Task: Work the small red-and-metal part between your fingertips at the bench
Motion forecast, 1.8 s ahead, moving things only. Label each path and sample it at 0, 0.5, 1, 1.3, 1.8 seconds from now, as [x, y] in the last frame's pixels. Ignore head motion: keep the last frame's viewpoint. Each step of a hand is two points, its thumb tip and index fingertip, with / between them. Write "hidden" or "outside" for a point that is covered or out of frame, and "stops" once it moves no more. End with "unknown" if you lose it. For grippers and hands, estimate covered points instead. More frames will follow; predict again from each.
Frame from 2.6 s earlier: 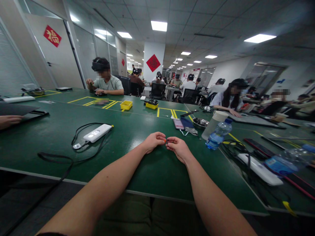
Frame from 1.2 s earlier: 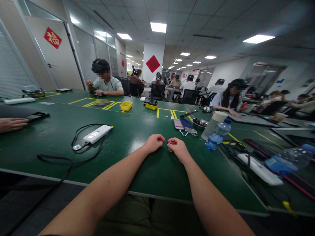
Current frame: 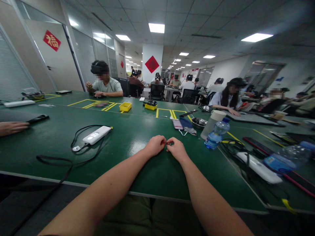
left hand: [163, 145]/[165, 144] [162, 142]/[165, 141] [160, 142]/[162, 138] [160, 141]/[161, 138] [161, 139]/[160, 136]
right hand: [169, 146]/[167, 143] [167, 145]/[167, 143] [167, 144]/[168, 141] [169, 143]/[170, 141] [171, 140]/[172, 139]

